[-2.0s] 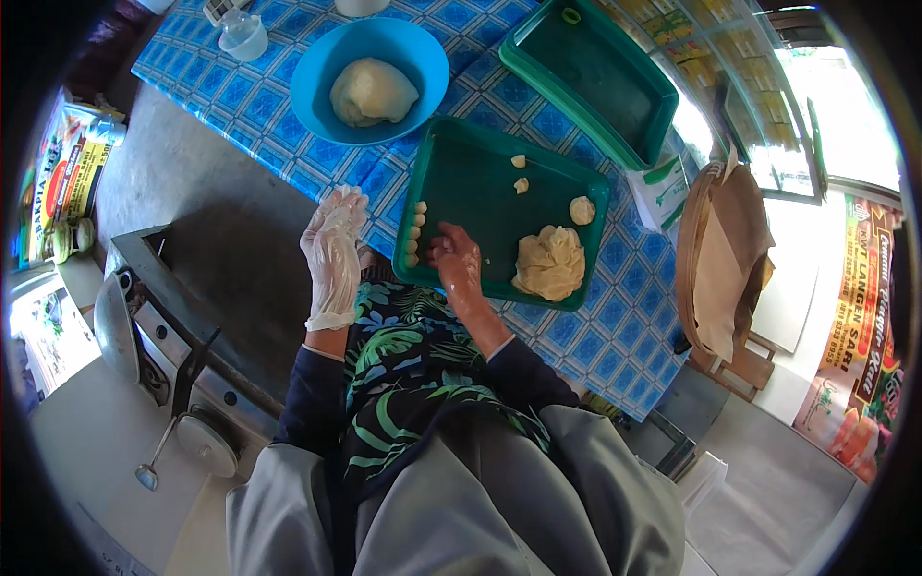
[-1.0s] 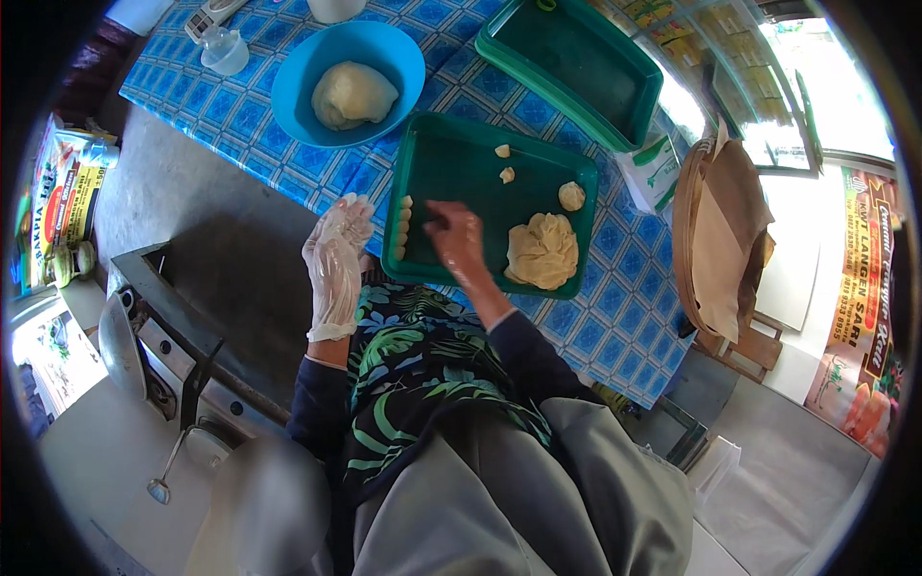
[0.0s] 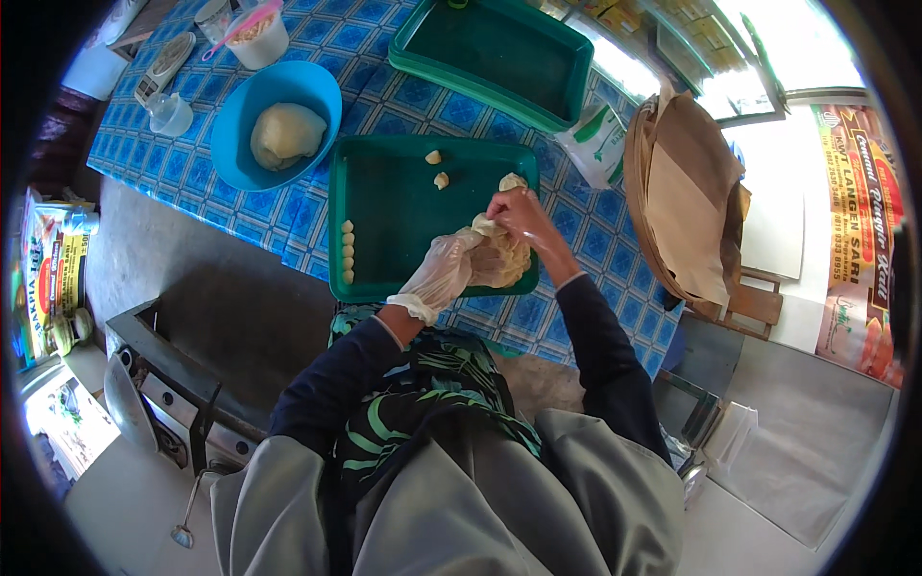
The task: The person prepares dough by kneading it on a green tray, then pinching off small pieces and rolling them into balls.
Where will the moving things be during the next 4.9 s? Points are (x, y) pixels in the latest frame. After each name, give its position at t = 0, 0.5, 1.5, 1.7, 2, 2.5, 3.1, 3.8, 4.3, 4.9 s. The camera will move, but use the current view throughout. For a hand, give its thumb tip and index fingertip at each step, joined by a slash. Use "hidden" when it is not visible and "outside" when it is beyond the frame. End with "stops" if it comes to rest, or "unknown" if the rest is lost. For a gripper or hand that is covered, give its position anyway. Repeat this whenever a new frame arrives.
small dough ball: (483, 225) (493, 244) (452, 188) (447, 197) (451, 209) (446, 219) (444, 220) (380, 212) (347, 214) (346, 214)
left hand: (478, 231)/(496, 235) (492, 228)/(501, 227) (443, 201)/(450, 192) (438, 203)/(442, 196) (447, 213)/(452, 202) (436, 212)/(442, 210) (430, 217)/(429, 205) (384, 234)/(364, 199) (286, 224)/(284, 215) (487, 239)/(500, 238)
right hand: (494, 220)/(492, 217) (502, 245)/(506, 244) (512, 180)/(515, 178) (474, 194)/(475, 193) (459, 211)/(458, 207) (462, 219)/(457, 214) (459, 217)/(455, 209) (394, 206)/(389, 201) (364, 209)/(354, 202) (513, 219)/(507, 212)

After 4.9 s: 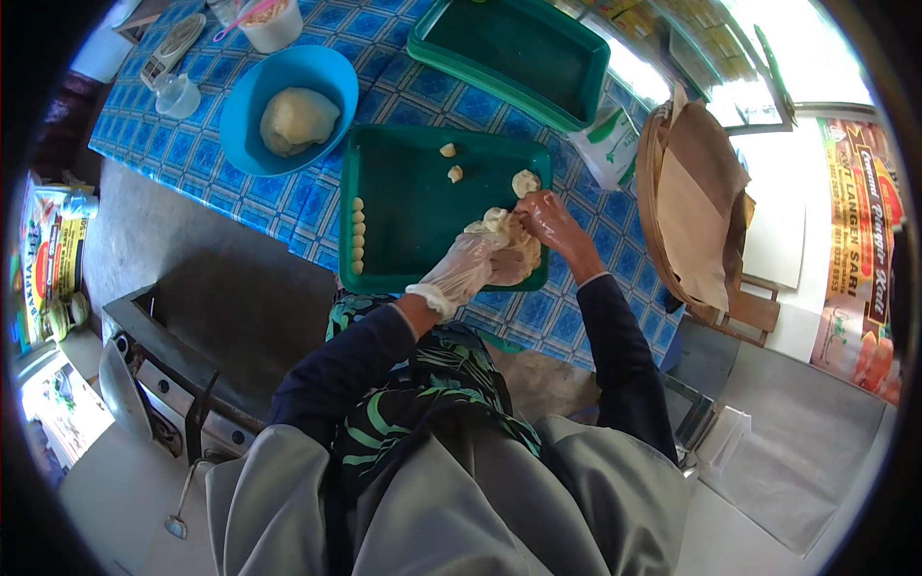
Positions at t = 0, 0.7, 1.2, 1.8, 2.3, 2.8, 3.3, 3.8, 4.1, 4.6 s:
small dough ball: hidden (521, 205) (487, 176) (447, 196) (442, 224) (470, 221) (460, 214) (468, 218) (465, 228) (477, 228)
left hand: (501, 236)/(513, 236) (512, 242)/(522, 237) (386, 234)/(403, 230) (358, 224)/(365, 210) (411, 228)/(424, 224) (460, 219)/(465, 211) (451, 212)/(457, 206) (466, 217)/(467, 214) (460, 221)/(459, 217) (470, 225)/(471, 213)
right hand: (525, 218)/(519, 210) (535, 206)/(528, 203) (489, 175)/(488, 171) (454, 204)/(448, 200) (444, 230)/(446, 226) (536, 189)/(535, 186) (503, 195)/(502, 193) (481, 221)/(478, 218) (507, 268)/(511, 261) (493, 230)/(491, 229)

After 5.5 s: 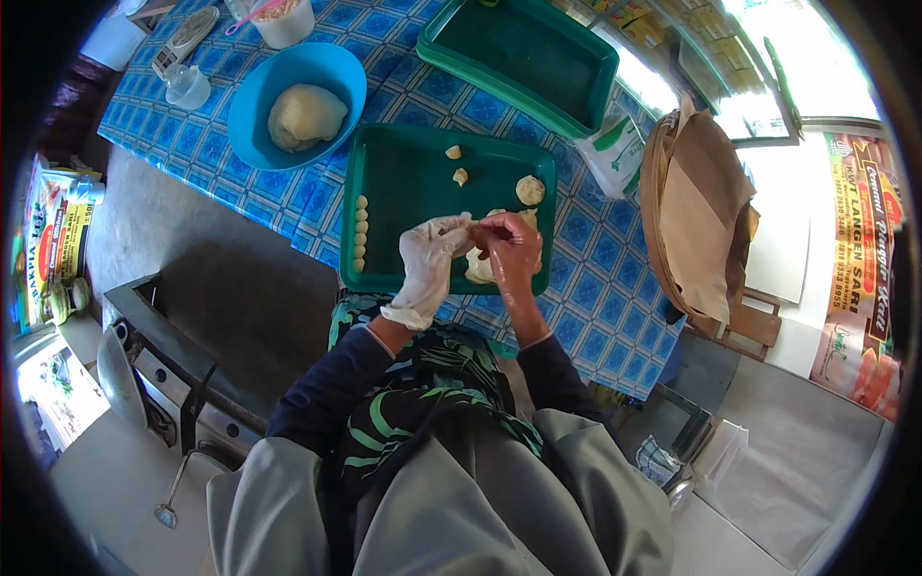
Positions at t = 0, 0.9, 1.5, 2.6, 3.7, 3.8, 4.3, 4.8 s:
small dough ball: (473, 228) (467, 238) (443, 226) (364, 189) stops
small dough ball: hidden hidden hidden hidden (487, 218) (480, 209) (452, 200) (464, 212)
left hand: (467, 230)/(471, 220) (456, 236)/(459, 235) (438, 221)/(439, 220) (387, 208)/(406, 212) (485, 228)/(491, 214) (475, 217)/(480, 206) (448, 208)/(456, 198) (454, 212)/(461, 207)
right hand: (476, 230)/(479, 227) (480, 247)/(476, 241) (465, 240)/(462, 225) (499, 207)/(481, 192) (512, 231)/(509, 217) (534, 208)/(531, 200) (527, 187)/(527, 184) (470, 215)/(466, 211)

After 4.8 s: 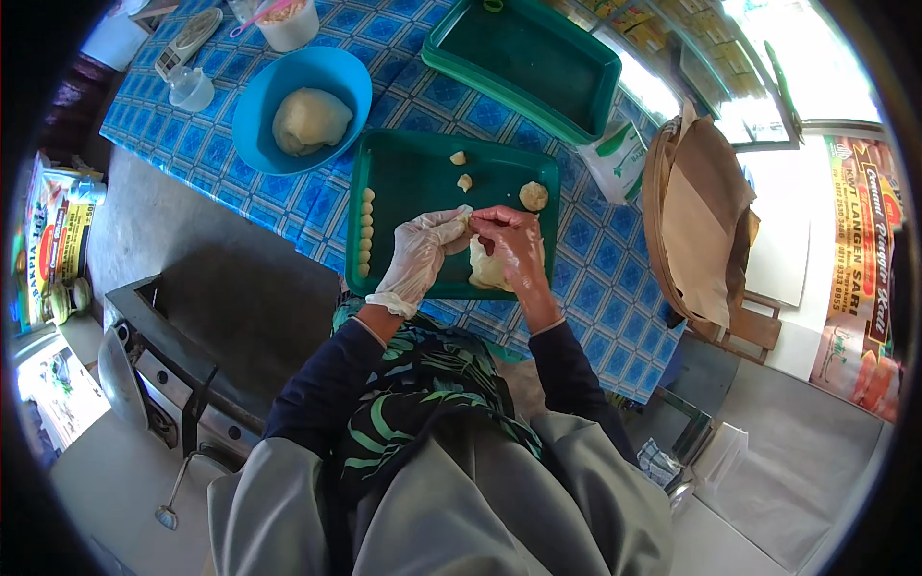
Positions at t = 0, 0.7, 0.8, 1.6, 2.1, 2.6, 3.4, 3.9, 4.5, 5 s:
small dough ball: (467, 217) (474, 220) (475, 219) (466, 225) (460, 223) (459, 231) (453, 222) (397, 205) (382, 193) (369, 183)
left hand: (457, 218)/(464, 213) (464, 222)/(466, 215) (466, 224)/(469, 214) (458, 226)/(464, 220) (453, 226)/(457, 216) (458, 227)/(466, 218) (441, 215)/(448, 209) (375, 201)/(393, 205) (293, 213)/(312, 207) (475, 243)/(487, 255)
right hand: (473, 221)/(469, 217) (506, 275)/(508, 270) (507, 269)/(506, 265) (468, 235)/(472, 227) (467, 227)/(470, 218) (466, 239)/(455, 222) (519, 254)/(518, 246) (415, 210)/(404, 192) (389, 182)/(386, 168) (518, 242)/(495, 229)

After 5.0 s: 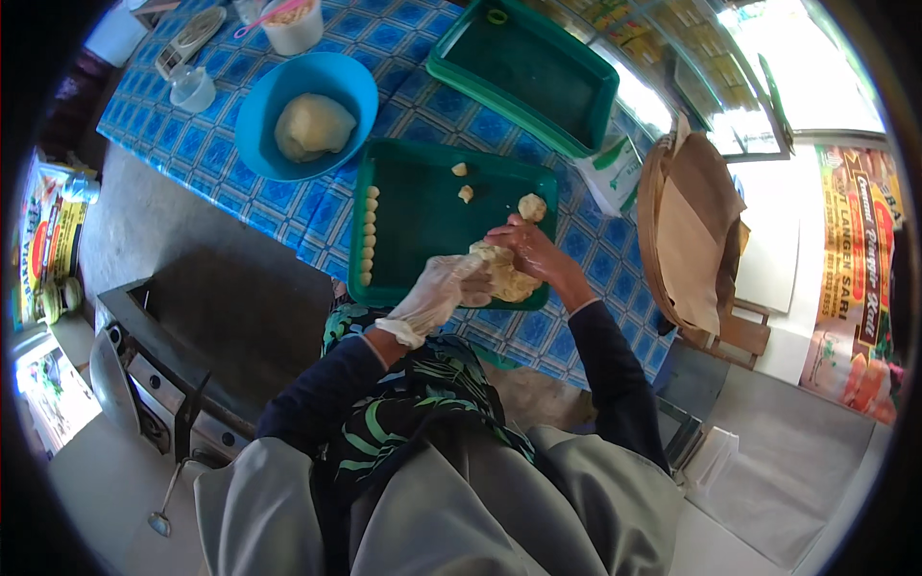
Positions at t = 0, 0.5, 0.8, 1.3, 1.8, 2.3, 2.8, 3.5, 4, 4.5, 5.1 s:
small dough ball: hidden hidden (525, 239) (508, 211) (484, 223) (489, 233) (466, 236) (475, 245) (507, 251) (480, 241) (483, 227)
left hand: (475, 254)/(486, 265) (517, 256)/(528, 253) (514, 252)/(523, 249) (506, 255)/(512, 244) (470, 233)/(485, 229) (475, 233)/(483, 228) (456, 228)/(462, 226) (463, 237)/(469, 233) (520, 251)/(521, 240) (481, 245)/(484, 239) (476, 235)/(482, 220)
right hand: (514, 252)/(491, 238) (527, 273)/(525, 265) (525, 264)/(524, 255) (521, 213)/(520, 213) (488, 223)/(491, 219) (540, 200)/(536, 192) (511, 213)/(510, 207) (540, 245)/(539, 238) (532, 266)/(532, 266) (529, 199)/(531, 196) (487, 227)/(484, 224)

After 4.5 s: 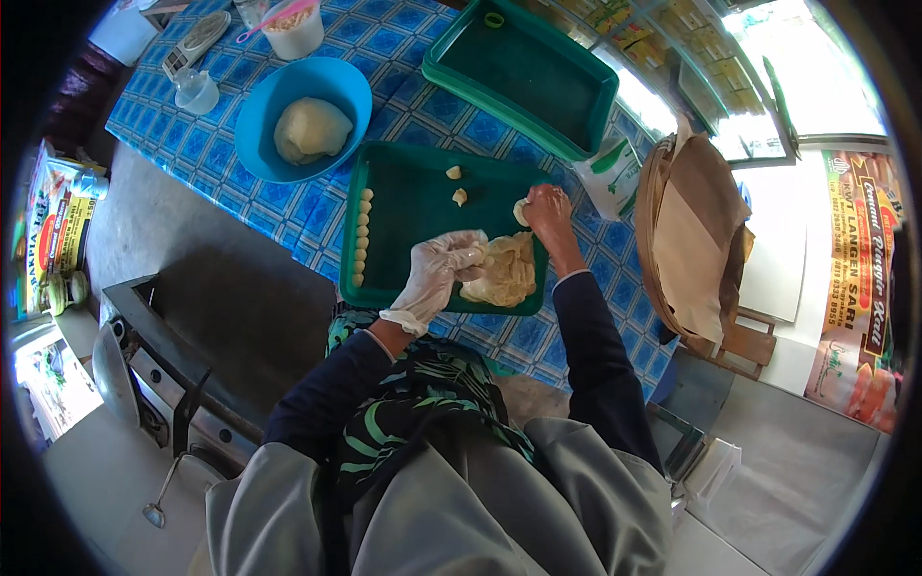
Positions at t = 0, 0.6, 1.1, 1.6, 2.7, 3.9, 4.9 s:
small dough ball: (477, 245) (480, 231) (473, 246) (468, 227) (456, 230) (383, 171) (368, 184)
left hand: (478, 249)/(481, 243) (473, 238)/(479, 223) (463, 235)/(470, 234) (458, 230)/(464, 217) (444, 264)/(433, 204) (310, 234)/(312, 215) (497, 267)/(505, 265)
right hand: (531, 205)/(533, 202) (484, 230)/(482, 227) (479, 246)/(479, 239) (478, 235)/(482, 228) (468, 230)/(461, 222) (391, 166)/(388, 159) (501, 243)/(502, 240)

